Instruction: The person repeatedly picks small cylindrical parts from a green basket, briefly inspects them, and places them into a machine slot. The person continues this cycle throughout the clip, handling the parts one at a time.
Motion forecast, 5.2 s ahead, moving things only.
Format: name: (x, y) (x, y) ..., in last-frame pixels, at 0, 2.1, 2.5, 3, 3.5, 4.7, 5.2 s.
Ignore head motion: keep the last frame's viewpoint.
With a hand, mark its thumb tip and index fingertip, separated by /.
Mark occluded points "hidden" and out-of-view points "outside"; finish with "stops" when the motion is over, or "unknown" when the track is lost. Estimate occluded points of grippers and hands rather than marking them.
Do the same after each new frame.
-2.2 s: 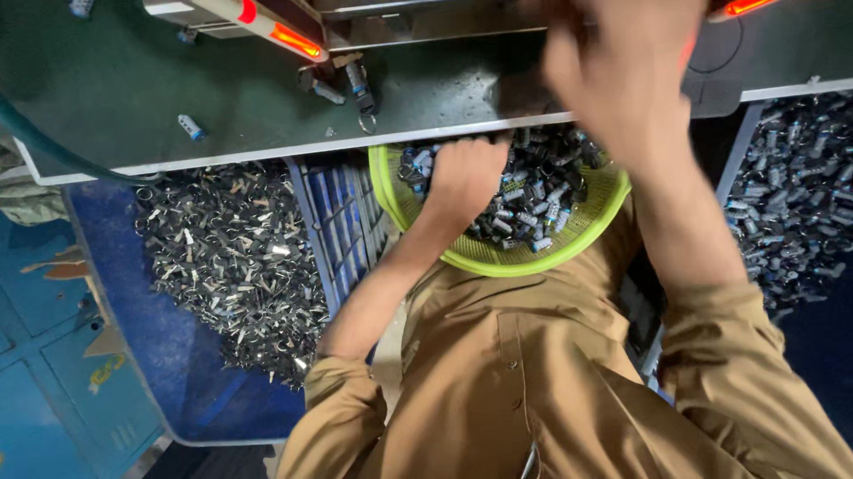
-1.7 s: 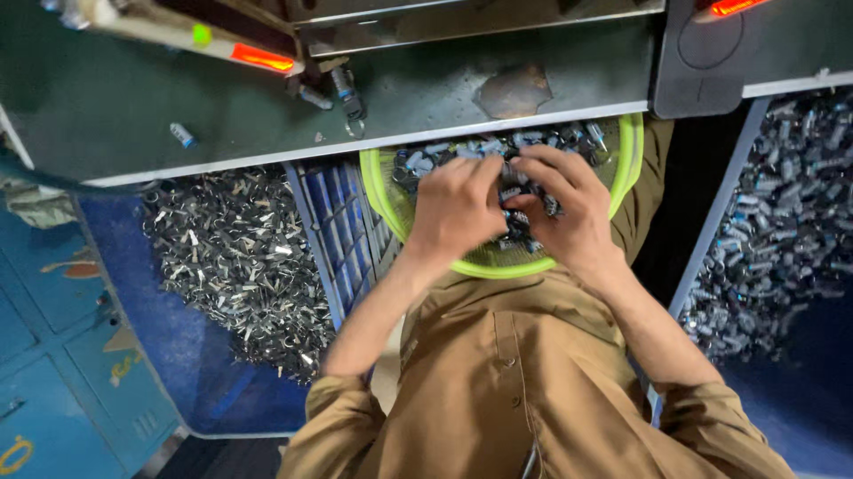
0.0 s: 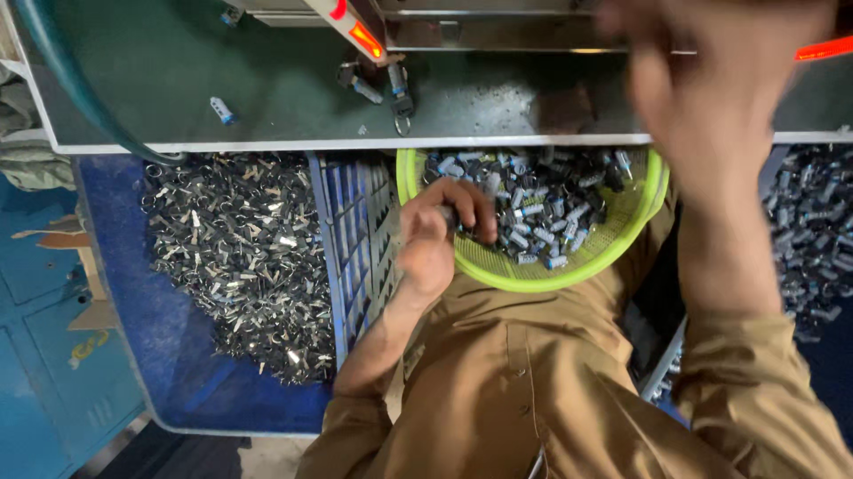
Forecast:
small grey lock cylinder with blue cap: hidden (525, 195) (546, 220) (570, 188) hidden hidden hidden
left hand: (421, 219)/(465, 225) (502, 218)/(496, 213) (528, 224)/(524, 211) (475, 221)/(488, 214) (460, 243)/(483, 252) (493, 230)/(505, 220) (479, 236)/(473, 218)
right hand: (640, 78)/(625, 63) (625, 107)/(626, 88) (539, 223)/(564, 213) (564, 192)/(596, 171) outside (520, 223)/(545, 203) (605, 53)/(621, 56)

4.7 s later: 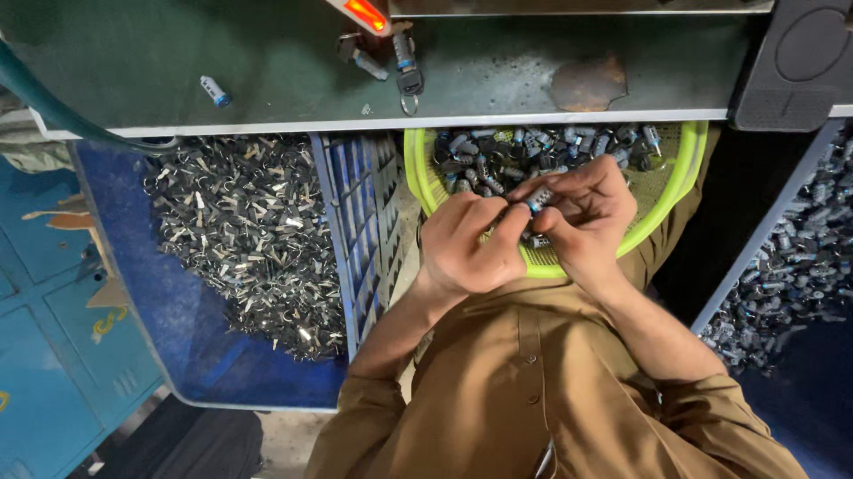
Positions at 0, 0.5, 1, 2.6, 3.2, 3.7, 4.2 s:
small grey lock cylinder with blue cap: hidden hidden hidden (507, 198) (541, 201) hidden hidden
left hand: (508, 215)/(522, 205) (492, 219)/(486, 199) (495, 172)/(502, 170) (448, 231)/(477, 230) (517, 219)/(529, 205) (490, 225)/(484, 203) (499, 169)/(498, 173)
right hand: (537, 206)/(564, 183) (638, 11)/(656, 14) (647, 71)/(685, 33) (698, 3)/outside (539, 206)/(565, 183) (650, 67)/(662, 68) unknown

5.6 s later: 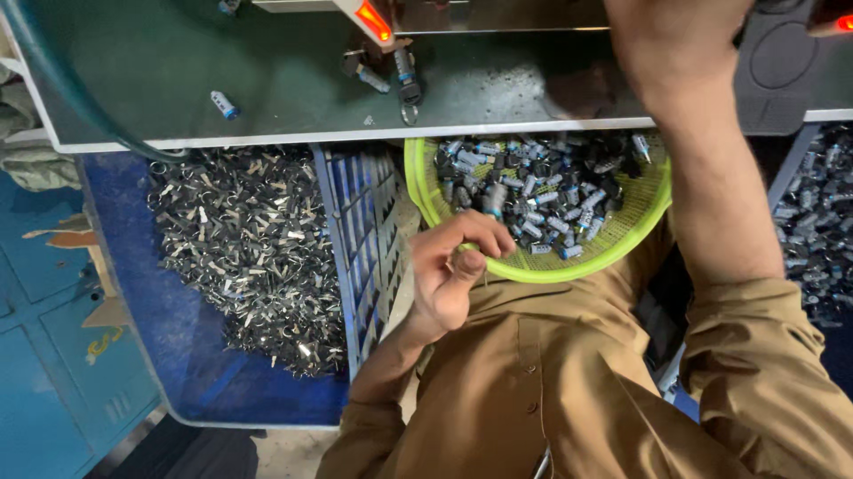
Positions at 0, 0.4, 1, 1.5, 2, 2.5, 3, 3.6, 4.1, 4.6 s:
small grey lock cylinder with blue cap: (494, 200) (515, 207) (544, 211) (582, 166) outside outside hidden hidden hidden hidden
left hand: (477, 259)/(494, 251) (485, 247)/(497, 252) (515, 233)/(509, 213) (423, 265)/(439, 263) (498, 229)/(499, 200) (488, 208)/(494, 196) outside outside outside outside

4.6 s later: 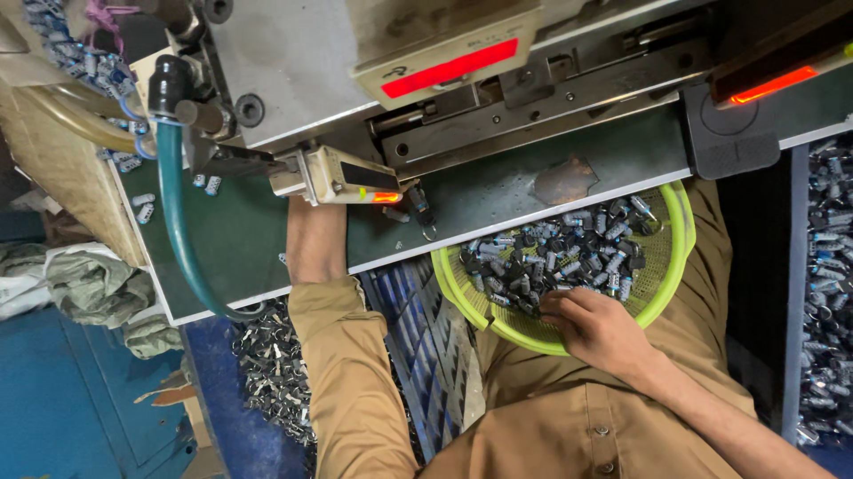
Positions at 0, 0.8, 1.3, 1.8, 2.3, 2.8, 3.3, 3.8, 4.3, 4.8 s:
small grey lock cylinder with blue cap: hidden hidden hidden (535, 282) (553, 286) (567, 276) (553, 253) (614, 167) hidden hidden
left hand: (335, 19)/(335, 19) (472, 301)/(465, 295) (554, 306)/(547, 297) (523, 306)/(536, 306) (541, 306)/(528, 294) (556, 324)/(553, 302) (486, 379)/(481, 369) (362, 354)/(386, 336) (578, 267)/(563, 252) (563, 302)/(558, 289)
right hand: (549, 323)/(548, 308) (555, 293)/(546, 300) (573, 268)/(596, 254) unknown

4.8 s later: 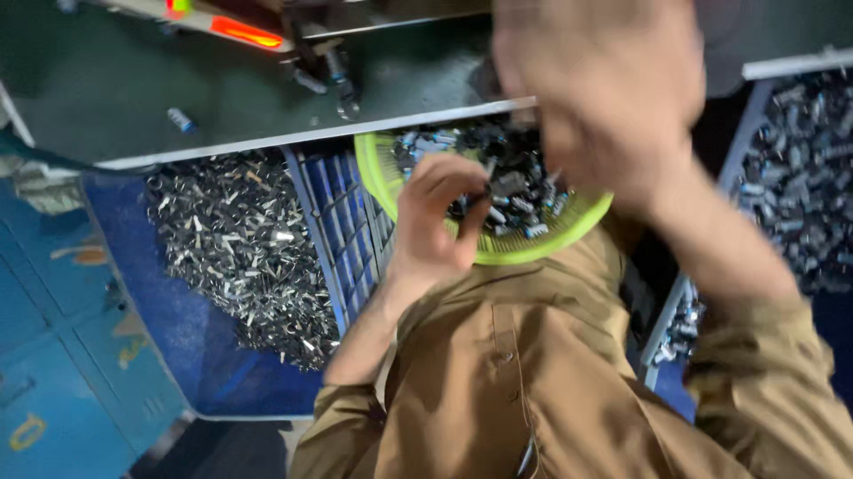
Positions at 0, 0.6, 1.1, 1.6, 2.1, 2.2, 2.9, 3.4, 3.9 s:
small grey lock cylinder with blue cap: (488, 169) (535, 192) (557, 105) hidden hidden hidden hidden hidden hidden
left hand: (482, 207)/(478, 192) (504, 229)/(498, 211) (454, 233)/(471, 238) (449, 227)/(462, 240) (460, 204)/(445, 187) (462, 203)/(450, 183) (385, 201)/(422, 203) (369, 193)/(383, 189) (398, 191)/(403, 188)
right hand: (511, 91)/(524, 73) (544, 190)/(564, 170) (558, 99)/(597, 92) (591, 9)/outside (475, 204)/(470, 196) (479, 198)/(477, 187) (557, 8)/outside (532, 156)/(511, 148) (471, 158)/(465, 139)

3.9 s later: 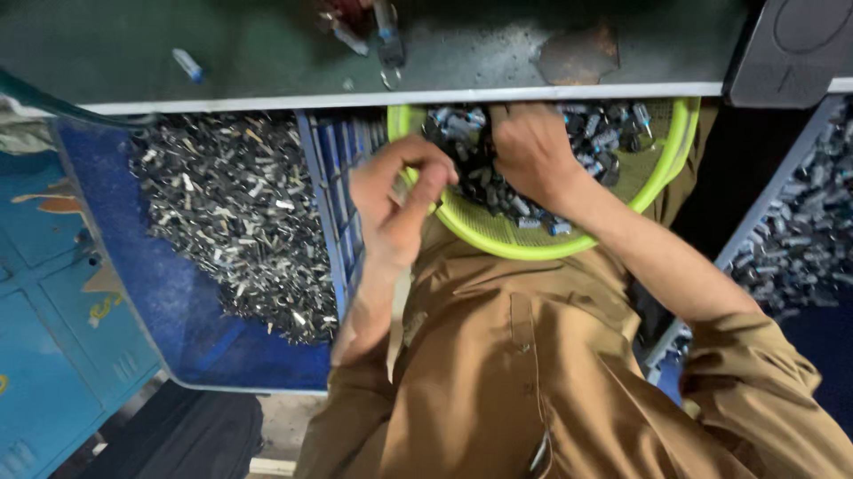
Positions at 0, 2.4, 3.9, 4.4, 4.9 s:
small grey lock cylinder with blue cap: hidden (498, 193) hidden (670, 49) hidden
left hand: (437, 173)/(440, 169) (437, 223)/(463, 227) (479, 176)/(480, 149) (484, 172)/(491, 159) (508, 198)/(520, 186)
right hand: (499, 141)/(496, 119) (614, 102)/(622, 81) unknown

